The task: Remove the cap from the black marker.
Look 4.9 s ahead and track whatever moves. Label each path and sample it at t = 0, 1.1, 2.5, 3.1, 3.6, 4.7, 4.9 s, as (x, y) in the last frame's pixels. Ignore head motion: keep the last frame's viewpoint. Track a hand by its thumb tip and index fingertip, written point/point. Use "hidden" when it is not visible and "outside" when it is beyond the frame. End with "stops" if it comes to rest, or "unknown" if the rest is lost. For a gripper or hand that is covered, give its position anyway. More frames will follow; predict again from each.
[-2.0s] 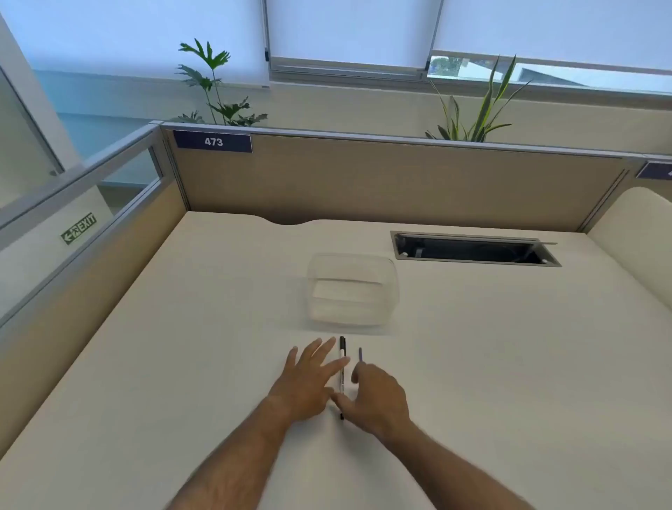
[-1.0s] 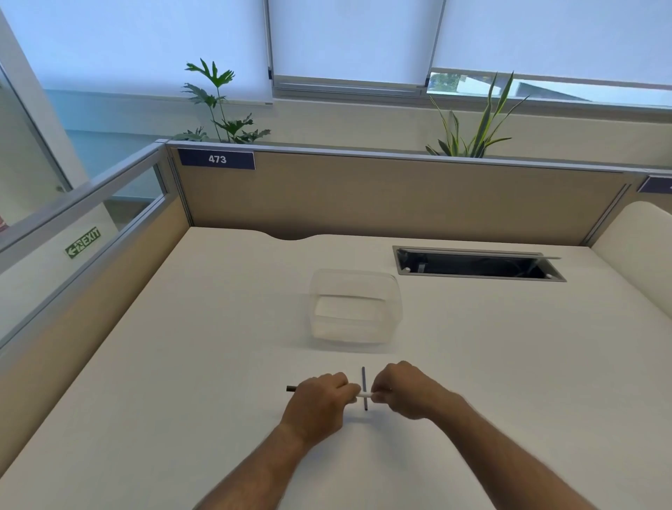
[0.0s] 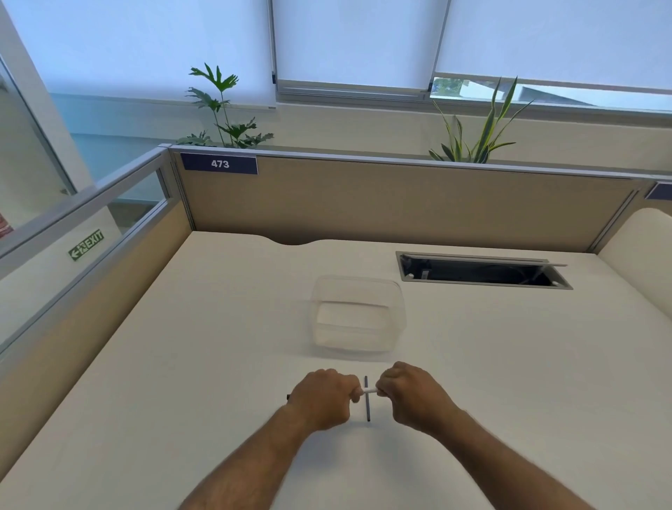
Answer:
left hand: (344, 392)/(353, 397) (356, 387)/(358, 391) (360, 385)/(361, 387) (361, 384)/(362, 387) (358, 384)/(365, 387) stops
right hand: (393, 391)/(383, 396) (379, 389)/(378, 383) (378, 387)/(380, 386) (379, 384)/(384, 395) (382, 386)/(390, 398) (375, 399)/(378, 379) (372, 397)/(372, 382)

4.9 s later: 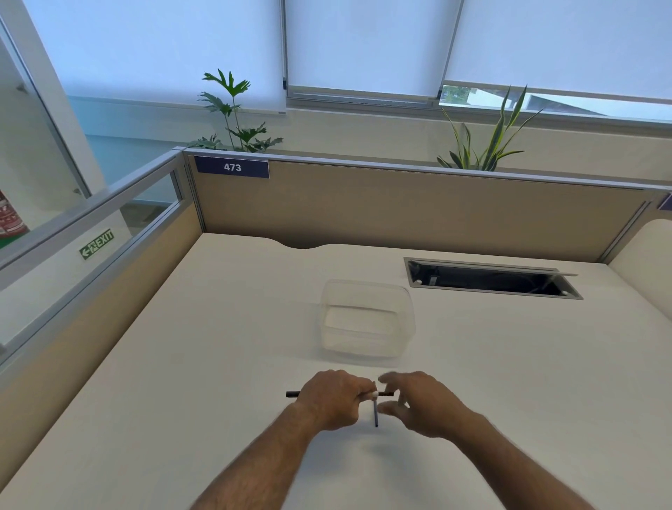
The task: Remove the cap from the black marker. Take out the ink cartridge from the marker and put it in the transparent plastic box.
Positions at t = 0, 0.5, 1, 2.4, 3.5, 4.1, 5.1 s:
white marker body with black cap: (334, 394) (327, 388) (338, 358) (375, 364) (371, 361) (370, 365) (371, 367)
black marker end cap: (387, 394) (398, 385) (415, 395) hidden hidden hidden hidden
left hand: (364, 389)/(370, 392) (360, 380)/(363, 381) (357, 356)/(351, 353) (349, 345)/(337, 354) (345, 403)/(324, 365) (345, 404)/(325, 364) (347, 408)/(324, 381)
right hand: (381, 402)/(380, 387) (402, 390)/(396, 387) (414, 414)/(414, 412) (395, 377)/(393, 374) (373, 357)/(374, 347) (374, 366)/(371, 355) (375, 367)/(373, 356)

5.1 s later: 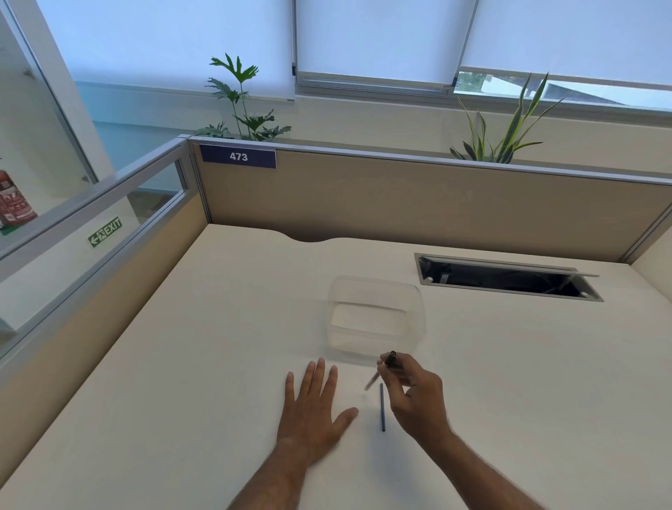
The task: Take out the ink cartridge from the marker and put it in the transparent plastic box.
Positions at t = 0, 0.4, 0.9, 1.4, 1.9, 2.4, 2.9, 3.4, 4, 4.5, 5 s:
white marker body with black cap: (380, 371) (388, 357) (380, 370) (382, 366) (407, 344) (388, 371) (377, 369) (355, 347) (350, 344) (349, 348) (351, 353)
dark ink cartridge: hidden hidden (364, 386) (362, 386) (357, 373) (375, 353) (379, 347) (385, 322) (375, 317) (367, 313) (367, 313)
left hand: (353, 412)/(330, 381) (353, 406)/(331, 365) (352, 406)/(330, 365) (367, 392)/(360, 377) (362, 378)/(361, 376) (377, 346)/(386, 345) (385, 344)/(388, 339) (358, 341)/(370, 337) (359, 334)/(362, 329) (362, 337)/(364, 334) (364, 344)/(365, 341)
right hand: (384, 371)/(382, 360) (393, 358)/(392, 352) (385, 365)/(384, 359) (388, 359)/(389, 353) (414, 342)/(416, 341) (394, 387)/(402, 385) (381, 364)/(386, 352) (392, 338)/(392, 329) (393, 322)/(391, 316) (390, 338)/(393, 334) (375, 406)/(398, 412)

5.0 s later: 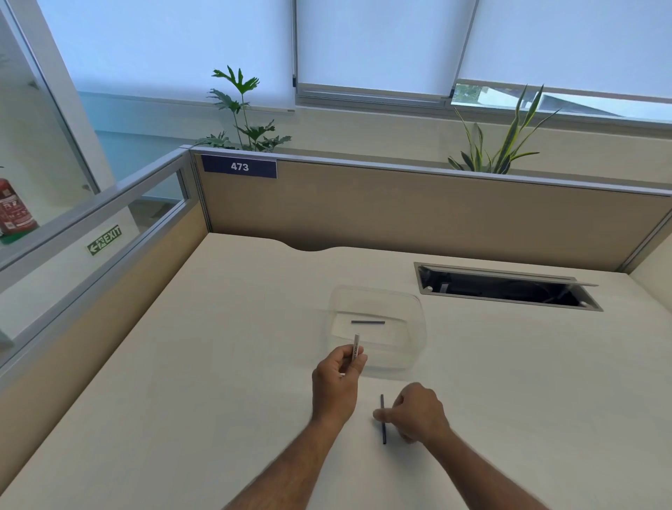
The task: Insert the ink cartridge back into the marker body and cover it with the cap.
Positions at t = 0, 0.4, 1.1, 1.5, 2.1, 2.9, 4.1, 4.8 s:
white marker body with black cap: (352, 364) (352, 367) (357, 373) (364, 377) (367, 376) (366, 374) (355, 387) (356, 388)
black marker end cap: (419, 422) (419, 422) (419, 422) (419, 422) (419, 422) (419, 422) (414, 375) (408, 373)
long blue ink cartridge: (383, 420) (388, 422) (396, 368) (401, 329) (396, 330) hidden hidden hidden
left hand: (364, 355)/(366, 352) (364, 359)/(366, 355) (369, 366)/(373, 362) (380, 369)/(384, 361) (381, 370)/(380, 357) (377, 367)/(378, 352) (378, 372)/(384, 365) (378, 380)/(385, 374)
right hand: (375, 418)/(399, 425) (393, 429)/(396, 434) (395, 374)/(392, 365) (395, 335)/(395, 327) (391, 335)/(390, 327) (386, 358)/(391, 347) (411, 382)/(409, 376) (404, 383)/(400, 376)

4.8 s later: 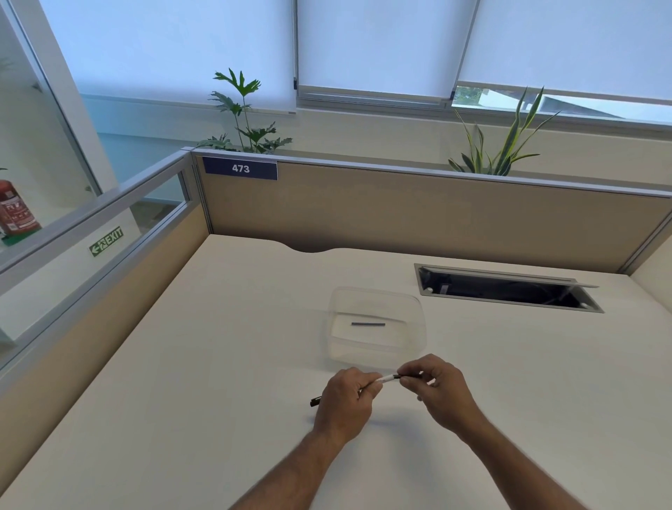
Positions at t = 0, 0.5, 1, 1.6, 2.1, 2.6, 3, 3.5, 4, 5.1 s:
left hand: (378, 381)/(384, 375) (382, 385)/(388, 381) (382, 386)/(383, 395) (389, 391)/(388, 404) (389, 387)/(383, 396) (393, 389)/(393, 384) (400, 389)/(397, 389) (392, 382)/(390, 389) (391, 385)/(389, 392) (388, 387)/(387, 403)
right hand: (404, 383)/(400, 377) (397, 391)/(395, 380) (400, 395)/(398, 386) (401, 395)/(395, 399) (402, 387)/(395, 392) (399, 387)/(395, 399) (411, 372)/(420, 420) (415, 390)/(412, 395) (413, 383)/(418, 407) (410, 382)/(419, 406)

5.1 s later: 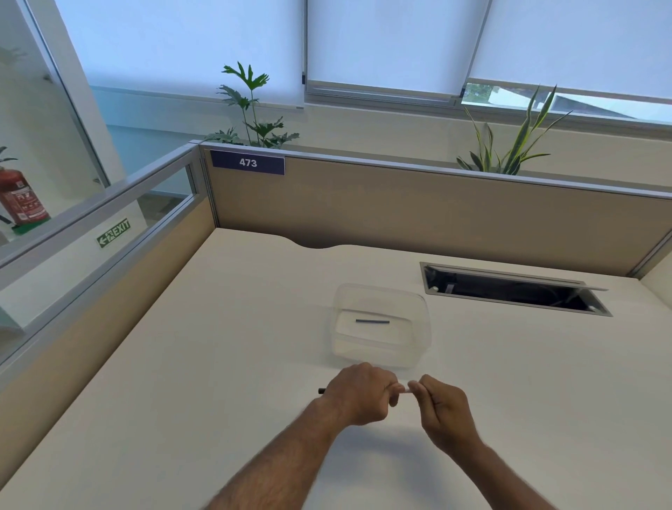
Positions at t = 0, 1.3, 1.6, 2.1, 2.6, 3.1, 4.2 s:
white marker body with black cap: (369, 391) (367, 389) (361, 383) (363, 382) (367, 393) (366, 373) (411, 376)
left hand: (391, 385)/(390, 400) (389, 381)/(383, 404) (390, 384)/(388, 386) (394, 379)/(384, 386) (395, 385)/(385, 408) (395, 381)/(387, 379) (404, 404)/(375, 355)
right hand: (414, 380)/(423, 405) (404, 377)/(411, 397) (404, 373)/(414, 403) (409, 370)/(409, 393) (408, 381)/(420, 405) (405, 368)/(415, 395) (419, 354)/(411, 352)

